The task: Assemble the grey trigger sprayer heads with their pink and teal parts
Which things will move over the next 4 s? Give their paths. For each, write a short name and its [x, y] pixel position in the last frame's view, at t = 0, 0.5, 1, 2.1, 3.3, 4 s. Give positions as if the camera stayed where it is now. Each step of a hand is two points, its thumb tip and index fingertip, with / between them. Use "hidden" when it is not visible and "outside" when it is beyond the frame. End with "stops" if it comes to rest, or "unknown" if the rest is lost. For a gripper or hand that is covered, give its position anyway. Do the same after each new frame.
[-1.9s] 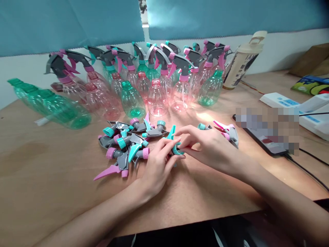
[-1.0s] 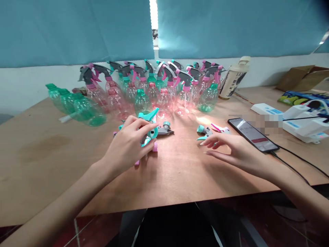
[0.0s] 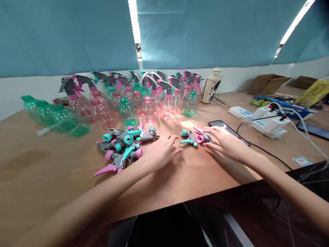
grey sprayer head with pink trigger and collar: [204, 137] [199, 134] [167, 142] [150, 157] [146, 156] [146, 156]
small white ring gasket: hidden hidden [170, 142] [152, 154] stops
left hand: [181, 149]/[179, 142] [180, 144]/[178, 142] [156, 150]/[157, 146] [154, 157]/[151, 149] [153, 156]/[152, 147] [152, 157]/[154, 148]
right hand: [205, 143]/[202, 132] [200, 139]/[196, 134] [169, 150]/[168, 143] [163, 146]/[159, 138] [157, 152]/[150, 152] [155, 157]/[151, 154]

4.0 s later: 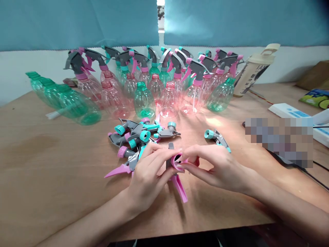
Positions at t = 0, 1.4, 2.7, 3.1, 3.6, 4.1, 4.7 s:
small white ring gasket: [178, 161] [188, 162] [182, 163] stops
left hand: [177, 164]/[182, 153] [178, 166]/[182, 156] [179, 166]/[183, 155] [179, 167]/[184, 155] [180, 169]/[185, 160] [182, 170]/[186, 157] [183, 168]/[185, 157]
right hand: [184, 167]/[178, 161] [192, 168]/[194, 167] [194, 161]/[189, 149] [192, 163]/[185, 149] [187, 165]/[182, 148] [193, 165]/[188, 150] [189, 161]/[188, 160]

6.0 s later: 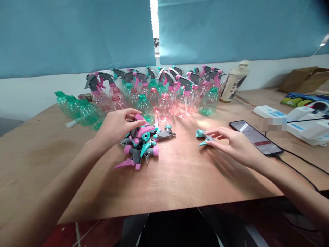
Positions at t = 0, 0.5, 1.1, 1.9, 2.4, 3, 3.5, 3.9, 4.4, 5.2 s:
grey sprayer head with teal trigger and collar: [206, 138] [205, 138] [184, 146] [181, 155] [180, 160] [180, 158] [180, 161] [179, 158] [178, 158] [181, 168]
left hand: [147, 122]/[142, 117] [167, 129]/[161, 121] [180, 149]/[177, 143] [182, 155]/[186, 145] [184, 162]/[190, 152] [185, 159]/[190, 150] [188, 165]/[192, 154] [186, 160]/[189, 150] [185, 159]/[188, 148] [191, 177]/[199, 172]
right hand: [208, 141]/[204, 136] [197, 137]/[200, 136] [181, 147]/[174, 135] [189, 146]/[184, 142] [189, 158]/[172, 147] [186, 157]/[173, 144] [190, 163]/[175, 147] [184, 156]/[176, 144] [183, 155]/[175, 143] [195, 172]/[178, 156]

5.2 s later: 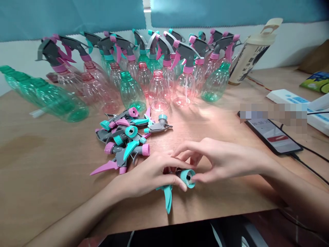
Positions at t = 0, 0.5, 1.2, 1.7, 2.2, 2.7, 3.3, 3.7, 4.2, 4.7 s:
grey sprayer head with teal trigger and collar: [177, 178] [177, 186] [178, 185] [179, 183] [179, 178] [179, 171] [176, 166] [175, 166] [175, 162] [175, 163]
left hand: [190, 190]/[199, 183] [193, 200]/[198, 196] [189, 195]/[190, 194] [195, 196]/[192, 193] [196, 189]/[196, 183] [191, 180]/[194, 160] [177, 164]/[185, 154] [177, 164]/[186, 153] [175, 161]/[185, 149] [175, 161]/[184, 148]
right hand: [195, 186]/[173, 162] [195, 182]/[186, 179] [194, 179]/[186, 185] [199, 190]/[194, 190] [199, 182]/[188, 174] [193, 162]/[194, 151] [184, 158]/[183, 189] [181, 160]/[170, 160] [178, 161]/[167, 162] [178, 153]/[167, 149]

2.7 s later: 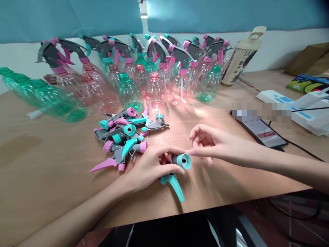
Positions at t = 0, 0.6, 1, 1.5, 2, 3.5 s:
grey sprayer head with teal trigger and collar: [175, 165] [172, 160] [171, 159] [170, 156] [171, 157] [167, 154]
left hand: [186, 173]/[189, 155] [173, 159]/[180, 148] [172, 158]/[181, 147] [171, 156]/[180, 144] [171, 155]/[179, 142] [166, 153]/[173, 148]
right hand: [187, 155]/[189, 146] [179, 152]/[178, 179] [176, 153]/[166, 155] [174, 155]/[164, 157] [173, 147]/[163, 145] [173, 146]/[166, 169]

